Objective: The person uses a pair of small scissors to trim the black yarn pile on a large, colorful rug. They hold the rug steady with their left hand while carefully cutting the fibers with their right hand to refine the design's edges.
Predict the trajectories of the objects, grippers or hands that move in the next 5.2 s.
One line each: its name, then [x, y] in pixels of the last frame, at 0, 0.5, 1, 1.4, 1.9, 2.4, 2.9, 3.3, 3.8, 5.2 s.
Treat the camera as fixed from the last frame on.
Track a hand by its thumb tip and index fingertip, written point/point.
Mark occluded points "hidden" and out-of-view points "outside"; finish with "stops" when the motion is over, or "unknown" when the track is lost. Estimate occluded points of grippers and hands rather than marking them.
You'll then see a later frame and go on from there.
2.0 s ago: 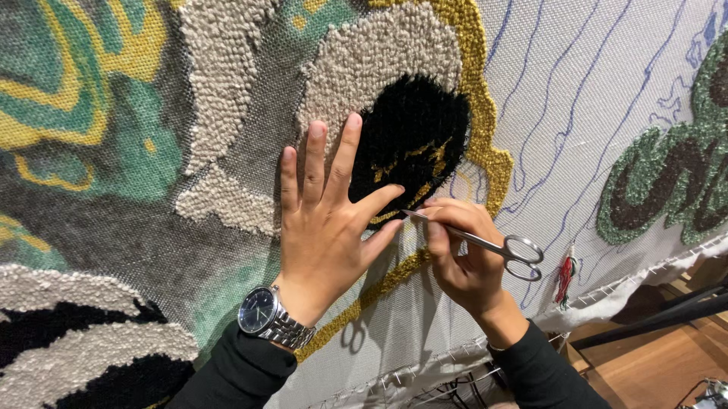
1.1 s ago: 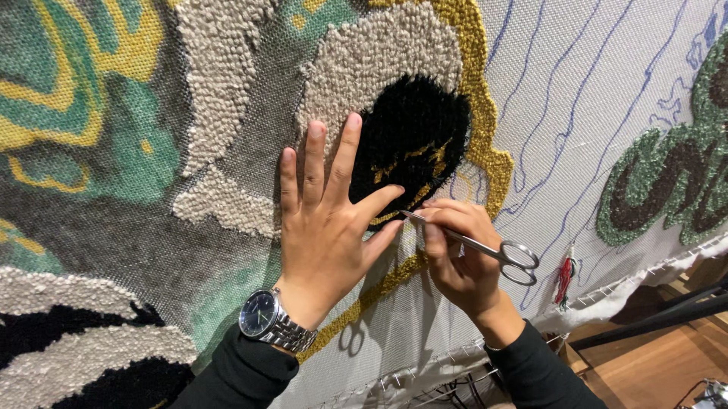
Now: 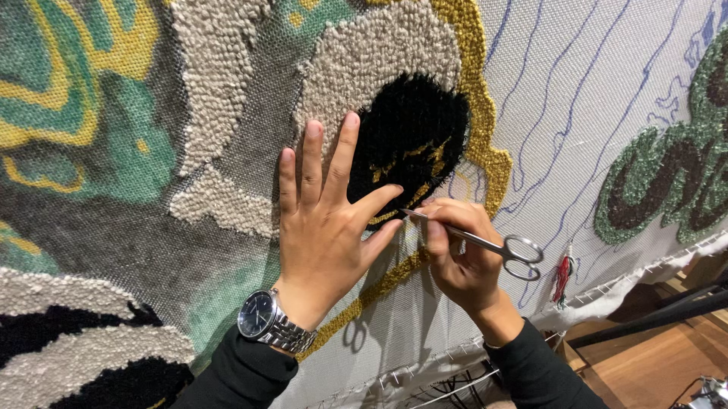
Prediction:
small silver scissors: [482, 242] [482, 240] [477, 233] [484, 238] [480, 236] [478, 241] [478, 243] [463, 241] [477, 243] [464, 241]
right hand: [427, 221]/[428, 212] [428, 221]/[425, 211] [422, 216]/[422, 208] [429, 220]/[428, 210] [427, 219]/[428, 209] [422, 219]/[422, 210] [421, 222]/[423, 213] [411, 222]/[411, 211] [421, 221]/[420, 213] [412, 222]/[409, 210]

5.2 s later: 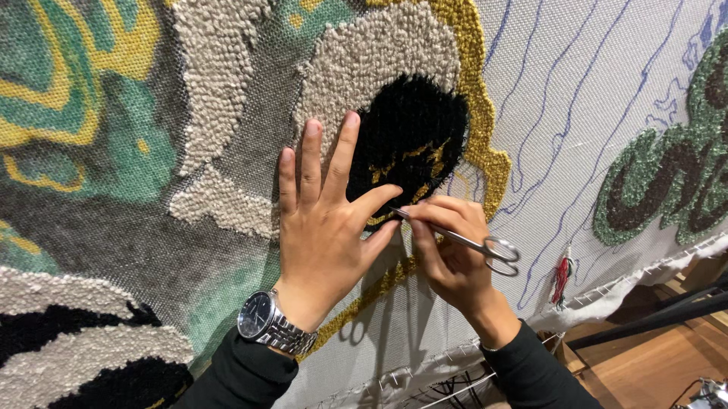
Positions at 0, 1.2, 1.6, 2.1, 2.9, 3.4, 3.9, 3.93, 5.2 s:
small silver scissors: [465, 242] [505, 225] [534, 215] [530, 203] [492, 236] [482, 237] [498, 231] [496, 231] [480, 236]
left hand: [395, 220]/[393, 194] [399, 229]/[387, 198] [404, 232]/[381, 185] [430, 275]/[421, 229] [440, 255]/[418, 209] [437, 257]/[417, 214] [436, 260]/[417, 216] stops
right hand: [413, 222]/[411, 211] [453, 217]/[443, 209] [488, 211]/[476, 205] [489, 206]/[481, 193] [446, 223]/[442, 211] [433, 220]/[430, 210] [447, 221]/[444, 212] [446, 221]/[443, 212] [429, 223]/[429, 211]

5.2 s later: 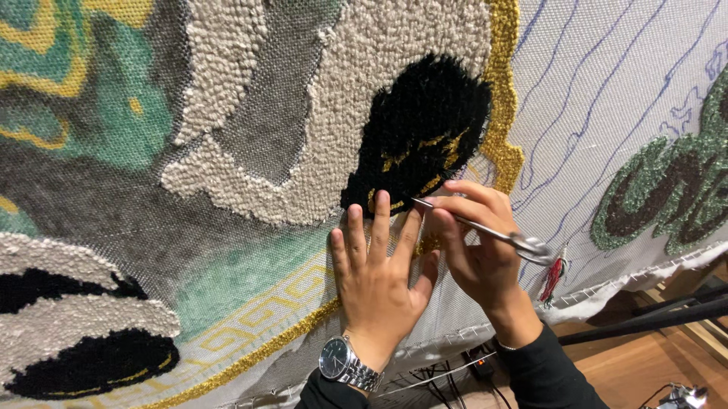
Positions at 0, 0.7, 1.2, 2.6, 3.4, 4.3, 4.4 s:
left hand: [435, 257]/[418, 206] [433, 262]/[414, 209] [435, 264]/[415, 208] [436, 270]/[414, 209] [429, 270]/[408, 209] [425, 252]/[395, 188] [427, 244]/[394, 187]

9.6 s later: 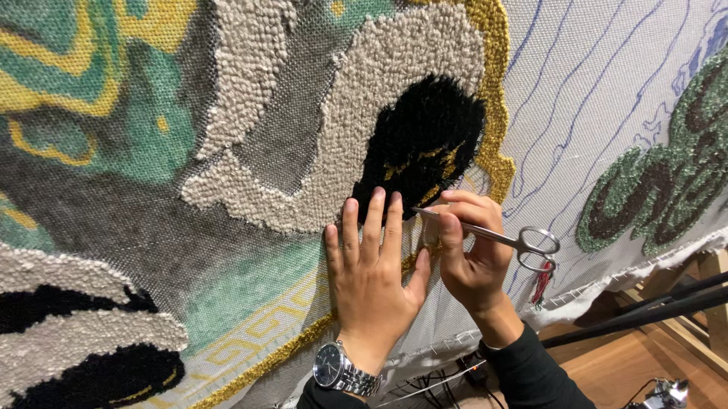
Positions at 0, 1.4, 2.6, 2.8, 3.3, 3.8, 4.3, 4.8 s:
small silver scissors: [495, 236] [479, 236] [469, 237] [495, 240] [483, 239] [474, 236] [483, 237] [484, 238]
right hand: [442, 215]/[438, 210] [432, 214]/[430, 207] [424, 214]/[428, 206] [441, 214]/[444, 212] [433, 215]/[432, 209] stops

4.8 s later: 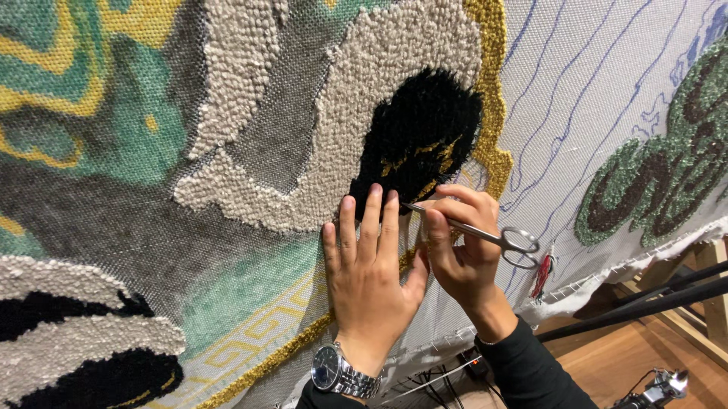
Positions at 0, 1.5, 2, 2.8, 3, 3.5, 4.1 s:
small silver scissors: [481, 234] [474, 232] [485, 234] [472, 230] [482, 216] [503, 209] [482, 218]
left hand: [421, 252]/[391, 196] [421, 250]/[388, 196] [420, 248]/[389, 195] [416, 239]/[395, 192] [407, 220]/[396, 178] [410, 213]/[390, 170] [407, 215]/[391, 171]
right hand: [428, 212]/[427, 206] [424, 210]/[421, 204] [429, 212]/[430, 207] [421, 206]/[423, 200] [431, 203]/[431, 196] [458, 203]/[459, 187] [434, 210]/[433, 195]

